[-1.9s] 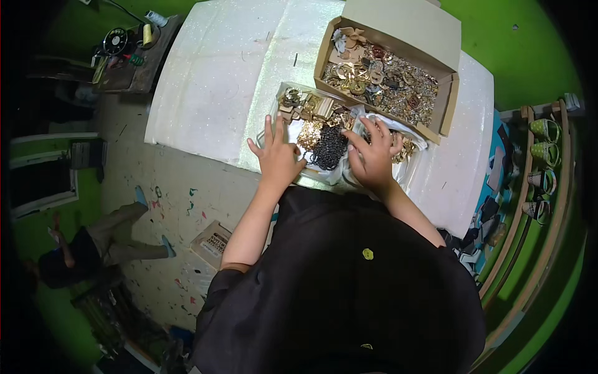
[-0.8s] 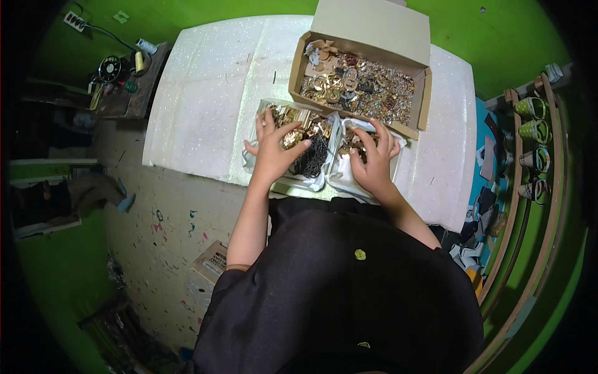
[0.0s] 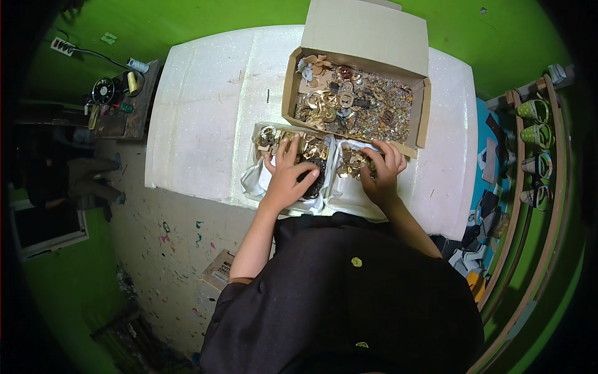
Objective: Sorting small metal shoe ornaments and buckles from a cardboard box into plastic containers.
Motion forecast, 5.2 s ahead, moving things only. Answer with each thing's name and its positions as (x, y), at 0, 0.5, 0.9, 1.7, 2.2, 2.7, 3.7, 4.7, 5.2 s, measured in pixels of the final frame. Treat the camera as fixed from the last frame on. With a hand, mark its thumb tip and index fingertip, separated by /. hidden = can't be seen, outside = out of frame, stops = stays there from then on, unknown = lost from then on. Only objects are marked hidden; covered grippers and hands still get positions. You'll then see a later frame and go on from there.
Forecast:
small gold ornament: hidden hidden (351, 108) (314, 159) hidden hidden hidden hidden hidden
left hand: (317, 175)/(314, 171) (325, 155)/(321, 128) (326, 155)/(322, 127) (309, 162)/(306, 146) (293, 139)/(293, 125) (315, 154)/(319, 134) (314, 120)/(318, 106) (312, 130)/(313, 123) (316, 111)/(314, 106)
right hand: (366, 166)/(364, 152) (359, 125)/(354, 122) (356, 113)/(357, 109) (321, 166)/(321, 156) (356, 142)/(353, 133) (344, 115)/(331, 104) (339, 119)/(339, 103) (342, 129)/(338, 128) (327, 120)/(326, 108)

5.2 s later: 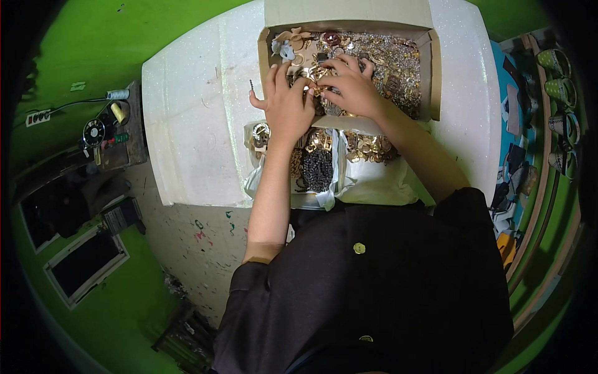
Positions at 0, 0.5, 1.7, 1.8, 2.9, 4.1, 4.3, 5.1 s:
gold chain-link ornament: (312, 86) (309, 79) (283, 175) (283, 174) hidden hidden hidden hidden
left hand: (309, 91)/(305, 85) (307, 85)/(305, 82) (280, 184)/(279, 183) (281, 184)/(280, 181) (284, 178)/(278, 170) (333, 96)/(322, 84) (331, 97)/(321, 88) (262, 139)/(259, 136)
right hand: (325, 96)/(321, 83) (335, 84)/(340, 74) (287, 165)/(286, 157) (286, 163)/(284, 156) (354, 70)/(349, 61) (350, 87)/(347, 79) (346, 87)/(345, 70) (345, 76)/(345, 74)

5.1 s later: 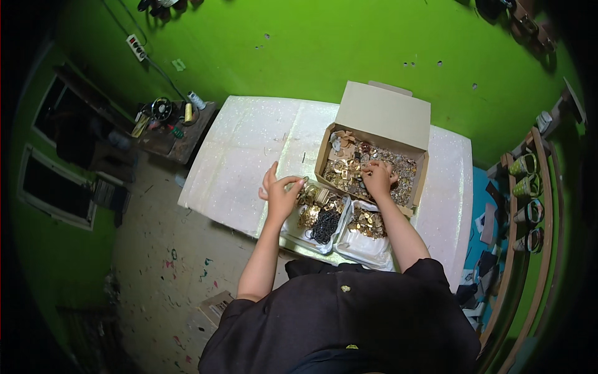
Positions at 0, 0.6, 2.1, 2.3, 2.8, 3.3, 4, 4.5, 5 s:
small gold chain ornament: (306, 180) (291, 227) hidden hidden hidden hidden hidden hidden hidden
small gold chain ornament: (363, 169) (355, 197) (302, 215) hidden hidden hidden hidden hidden hidden
left hand: (304, 185)/(301, 184) (287, 228)/(286, 227) (276, 206)/(279, 200) (276, 207)/(278, 200) (300, 223)/(301, 220) (296, 222)/(295, 217) (290, 216)/(298, 205) (339, 201)/(337, 181) (335, 208)/(332, 187)
right hand: (364, 175)/(364, 174) (357, 199)/(358, 196) (304, 219)/(306, 218) (311, 210)/(312, 201) (328, 224)/(330, 213) (338, 228)/(337, 218) (357, 217)/(356, 206) (387, 196)/(386, 188) (347, 175)/(338, 172)

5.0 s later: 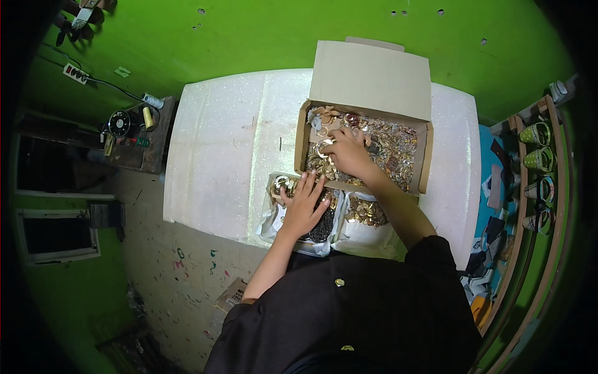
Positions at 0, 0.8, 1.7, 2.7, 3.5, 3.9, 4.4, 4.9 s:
large round gold ring buckle: (324, 148) (341, 121) stops
small gold link ornament: hidden (366, 151) (382, 161) stops
left hand: (327, 202)/(320, 177) (324, 188)/(318, 175) (340, 182)/(339, 174) (324, 161)/(326, 153) (331, 143)/(337, 125) (316, 157)/(318, 147) (305, 158)/(306, 148) (343, 151)/(342, 137)
right hand: (335, 157)/(324, 155) (370, 157)/(372, 153) (381, 167)/(384, 162) stops

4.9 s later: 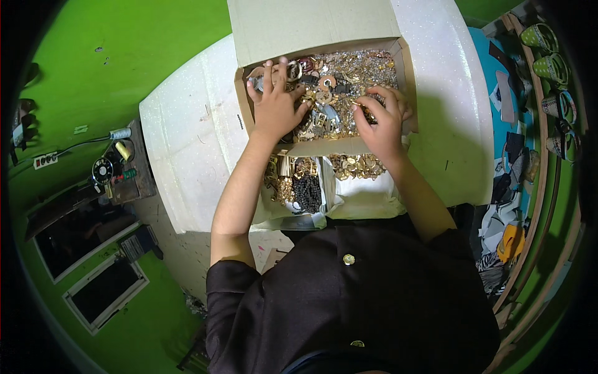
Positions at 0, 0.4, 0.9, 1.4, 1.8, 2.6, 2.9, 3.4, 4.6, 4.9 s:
small gold link ornament: (356, 104) (357, 105) (354, 103) (331, 103) (336, 103) (330, 112) (338, 99) (340, 92) (342, 104) (343, 98)
left hand: (308, 104)/(302, 87) (296, 118)/(290, 115) (305, 112)/(303, 101) (305, 118)/(301, 107) (311, 126)/(310, 108) (317, 132)/(309, 112) (303, 130)/(301, 120) (309, 126)/(315, 109) (317, 110)/(312, 103) (320, 111)/(313, 102)
right hand: (358, 109)/(359, 104) (358, 111)/(359, 105) (355, 110)/(358, 103) (342, 105)/(341, 103) (341, 110)/(340, 107) (334, 117)/(334, 114) (341, 105)/(344, 102) (347, 98)/(349, 96) (346, 110)/(347, 108) (348, 103)/(348, 102)

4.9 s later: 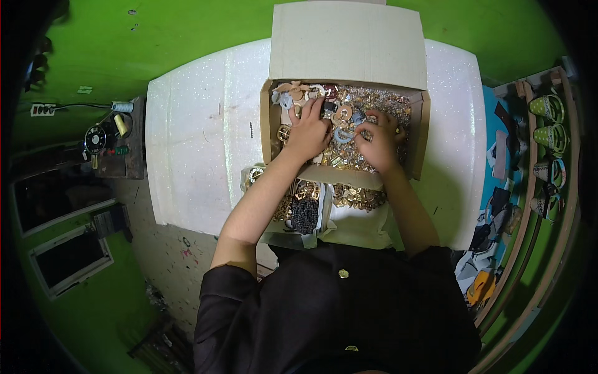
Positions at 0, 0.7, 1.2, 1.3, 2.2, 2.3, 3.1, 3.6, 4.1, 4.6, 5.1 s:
small gold link ornament: (355, 132) (370, 135) (360, 147) (356, 148) (354, 149) (357, 148) (293, 206) (287, 209) (278, 213) hidden hidden
small gold link ornament: hidden hidden hidden hidden hidden (308, 134) (269, 207) (270, 205) (268, 208) hidden hidden
left hand: (330, 138)/(326, 128) (329, 140)/(326, 132) (317, 134)/(314, 129) (316, 137)/(313, 130) (310, 140)/(306, 132) (308, 141)/(304, 135) (267, 212)/(264, 208) (268, 211)/(263, 205) (270, 211)/(267, 206) (263, 201)/(259, 193) (277, 196)/(267, 176)
right hand: (358, 138)/(359, 137) (373, 142)/(375, 140) (361, 154)/(363, 152) (358, 155)/(360, 153) (356, 154)/(359, 151) (357, 155)/(361, 151) (298, 210)/(301, 207) (290, 215)/(293, 211) (287, 220)/(285, 209) (299, 216)/(295, 205) (307, 212)/(304, 200)

